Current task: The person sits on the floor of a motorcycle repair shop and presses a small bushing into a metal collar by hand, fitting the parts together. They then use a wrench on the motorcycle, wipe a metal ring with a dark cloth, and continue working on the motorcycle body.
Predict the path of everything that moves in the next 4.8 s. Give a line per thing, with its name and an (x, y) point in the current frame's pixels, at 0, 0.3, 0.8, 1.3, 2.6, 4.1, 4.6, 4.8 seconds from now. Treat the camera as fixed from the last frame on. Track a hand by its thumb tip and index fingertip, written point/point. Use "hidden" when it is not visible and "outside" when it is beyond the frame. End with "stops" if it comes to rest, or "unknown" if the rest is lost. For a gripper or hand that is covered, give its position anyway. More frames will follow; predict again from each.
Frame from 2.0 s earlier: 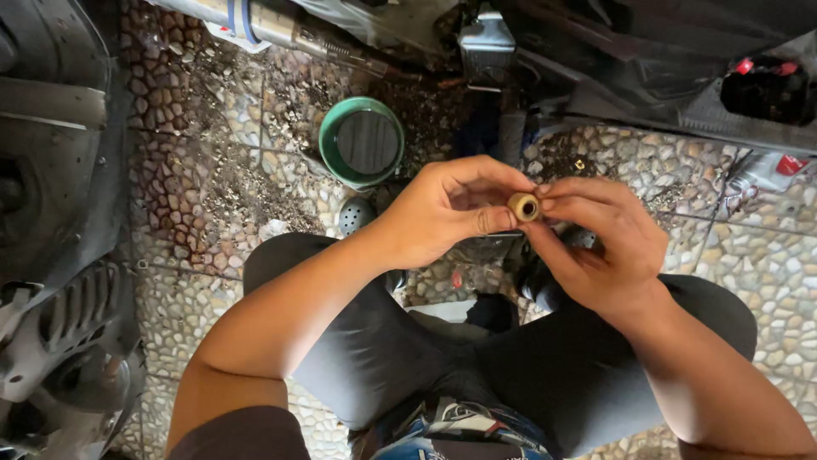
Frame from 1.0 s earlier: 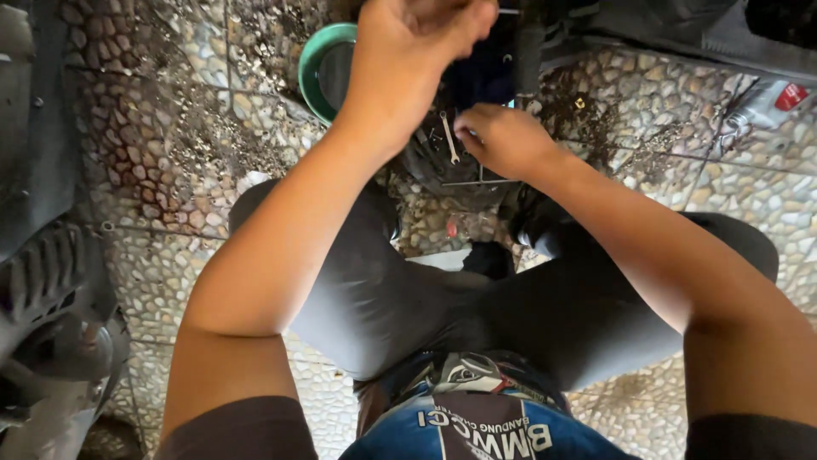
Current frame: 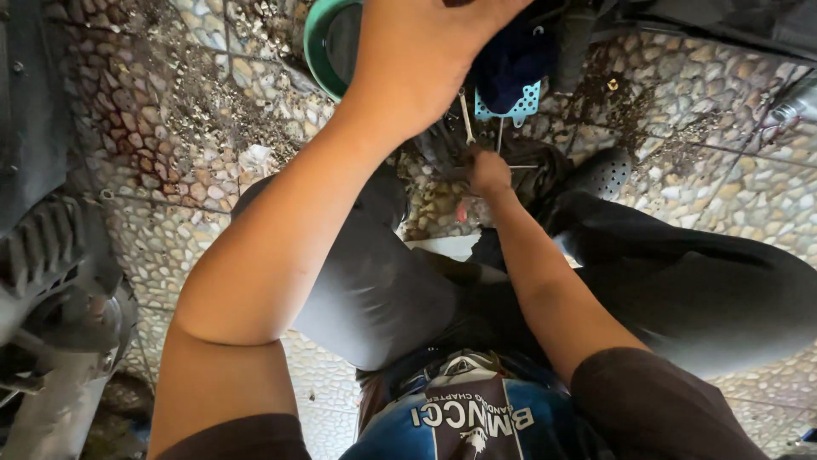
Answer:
beige cylindrical bushing: hidden hidden hidden outside (686, 137) (647, 131) (636, 119) (645, 130)
small dark metal ring: hidden hidden hidden hidden (716, 139) (650, 127) (735, 110) (674, 145)
left hand: outside outside outside (529, 6)/outside (669, 154)/(722, 98) (635, 161)/(667, 99) (617, 108)/(609, 112) (617, 108)/(618, 119)
right hand: (474, 168)/(469, 158) (452, 179)/(453, 180) (458, 157)/(455, 140) (468, 117)/(472, 109) (716, 133)/(812, 119) (658, 143)/(674, 128) (739, 118)/(753, 109) (677, 150)/(729, 138)

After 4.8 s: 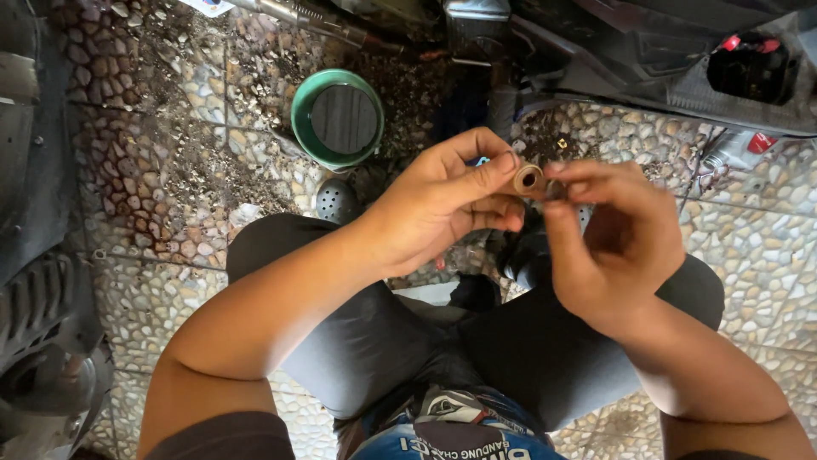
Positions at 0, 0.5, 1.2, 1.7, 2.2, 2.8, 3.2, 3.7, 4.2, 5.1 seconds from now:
beige cylindrical bushing: (529, 179) (523, 181) (521, 186) (526, 177) (529, 176) (533, 180) (536, 179) (535, 182) (532, 180) (538, 197)
small dark metal ring: (554, 189) (531, 192) (531, 189) (538, 191) (537, 193) (531, 201) (539, 199) (540, 198) (543, 196) (550, 213)
left hand: (501, 163)/(510, 171) (503, 165)/(514, 174) (504, 167)/(518, 177) (507, 171)/(511, 175) (510, 176)/(506, 172) (510, 182)/(502, 181) (513, 185)/(504, 186) (509, 184)/(506, 182) (510, 183)/(504, 181) (512, 205)/(500, 203)
right hand: (559, 194)/(589, 182) (532, 197)/(561, 172) (535, 193)/(554, 176) (545, 187)/(556, 186) (542, 191)/(552, 198) (535, 208)/(576, 202) (525, 208)/(585, 195) (531, 211)/(604, 190) (544, 207)/(603, 183) (549, 212)/(596, 204)

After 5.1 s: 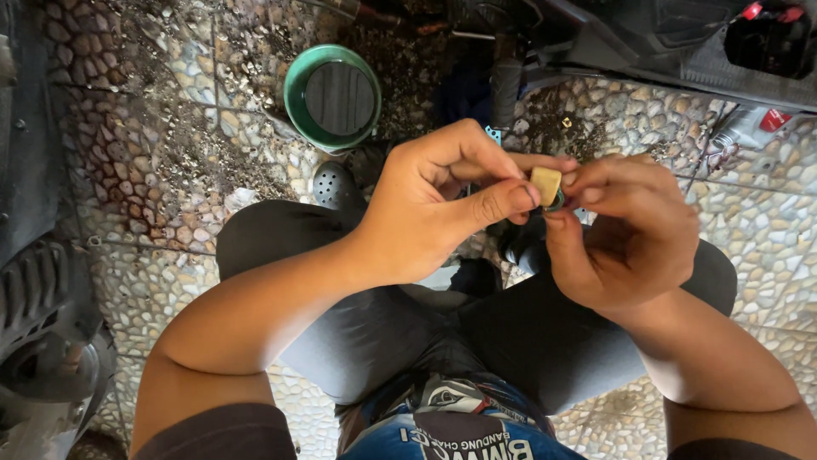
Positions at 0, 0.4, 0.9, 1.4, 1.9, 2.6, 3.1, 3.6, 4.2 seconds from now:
beige cylindrical bushing: (545, 184) (546, 190) (541, 185) (541, 178) (532, 173) (519, 166) stops
small dark metal ring: (557, 201) (558, 198) (559, 196) (560, 194) (559, 179) (554, 167) (548, 164) (541, 166) (565, 167)
left hand: (517, 193)/(505, 191) (521, 200)/(507, 200) (516, 196)/(508, 188) (517, 188)/(515, 169) (518, 180)/(540, 162) (519, 188)/(535, 154) (524, 191)/(536, 150) stops
right hand: (556, 199)/(607, 190) (553, 191)/(577, 205) (534, 207)/(587, 203) (553, 197)/(597, 184) (554, 194)/(596, 183) (551, 182)/(580, 162) (548, 171)/(569, 153) (538, 181)/(554, 152) (565, 183)/(575, 149)

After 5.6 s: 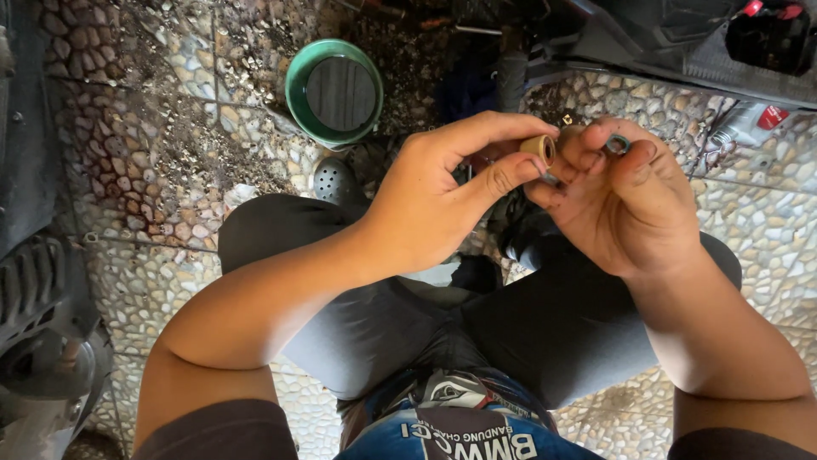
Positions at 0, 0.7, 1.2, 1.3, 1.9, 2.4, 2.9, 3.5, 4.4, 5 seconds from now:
beige cylindrical bushing: (537, 149) (535, 150) (534, 150) (491, 165) hidden hidden hidden hidden hidden hidden
small dark metal ring: (617, 146) (584, 178) (572, 186) (570, 184) (561, 201) (559, 213) (558, 217) (560, 219) (559, 214) (547, 202)
left hand: (534, 168)/(550, 132) (532, 172)/(543, 138) (525, 167)/(533, 143) (504, 162)/(508, 160) (541, 213)/(553, 182) (536, 215)/(558, 194) (533, 214)/(556, 198) (537, 218)/(553, 199) (539, 210)/(547, 191) (526, 199)/(539, 179)
right hand: (647, 154)/(603, 153) (578, 199)/(602, 162) (561, 201)/(619, 172) (558, 198)/(612, 173) (559, 202)/(616, 194) (558, 204)/(605, 208) (556, 208)/(604, 210) (561, 215)/(605, 221) (557, 210)/(582, 212) (549, 199)/(570, 195)

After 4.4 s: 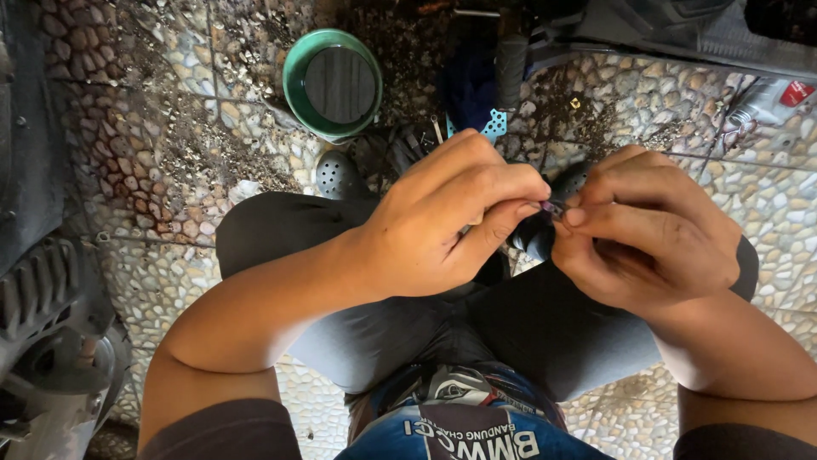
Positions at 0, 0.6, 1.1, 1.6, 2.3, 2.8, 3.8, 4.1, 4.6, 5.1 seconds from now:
beige cylindrical bushing: hidden hidden (473, 214) (465, 191) (467, 203) hidden hidden hidden (473, 216) (472, 215)
small dark metal ring: (555, 208) (543, 196) (563, 201) (552, 191) (554, 209) (553, 218) (555, 218) (553, 207) (554, 201) (550, 197)
left hand: (533, 205)/(540, 186) (520, 192)/(531, 173) (535, 202)/(537, 178) (521, 191)/(522, 180) (533, 212)/(542, 192) (528, 216)/(547, 201) (537, 224)/(547, 203) (540, 223)/(541, 189) (540, 216)/(541, 176) (539, 212)/(533, 176)
right hand: (556, 203)/(581, 206) (547, 191)/(567, 188) (571, 207)/(617, 198) (560, 198)/(602, 178) (554, 201)/(589, 194) (551, 206)/(578, 201) (555, 211)/(586, 205) (561, 209)/(593, 189) (564, 207)/(585, 180) (562, 209)/(576, 176)

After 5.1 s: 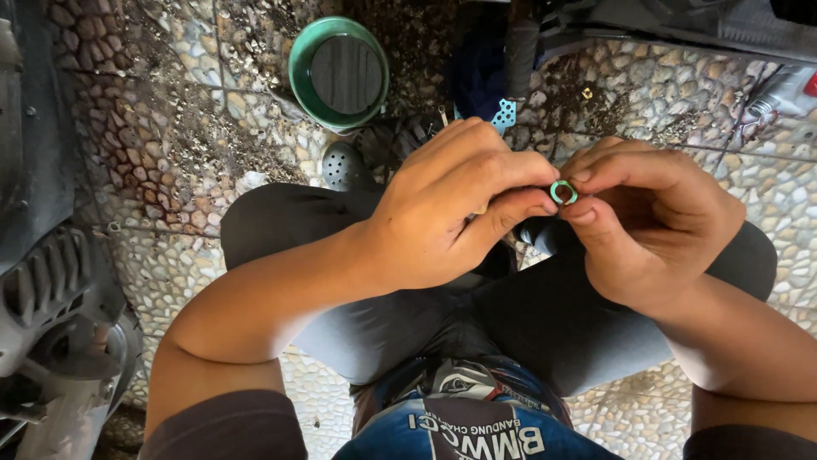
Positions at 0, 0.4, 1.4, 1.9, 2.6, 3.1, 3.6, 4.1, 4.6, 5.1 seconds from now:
small dark metal ring: (563, 193) (563, 189) (579, 170) (590, 161) (596, 162) (594, 161) (593, 163) (596, 169) (590, 191) (585, 212)
left hand: (551, 208)/(546, 171) (550, 204)/(548, 167) (543, 184)/(552, 146) (538, 185)/(568, 146) (543, 188)/(570, 159) (540, 186)/(563, 156) (540, 184)/(566, 154) (532, 192)/(573, 170) (537, 191)/(563, 169) (556, 222)/(562, 180)
right hand: (575, 205)/(591, 170) (574, 200)/(595, 169) (589, 174)/(614, 152) (595, 163)/(614, 147) (597, 164)/(617, 151) (599, 162)/(621, 151) (597, 166)/(622, 152) (590, 168)/(619, 154) (593, 190)/(623, 167) (592, 200)/(616, 191)

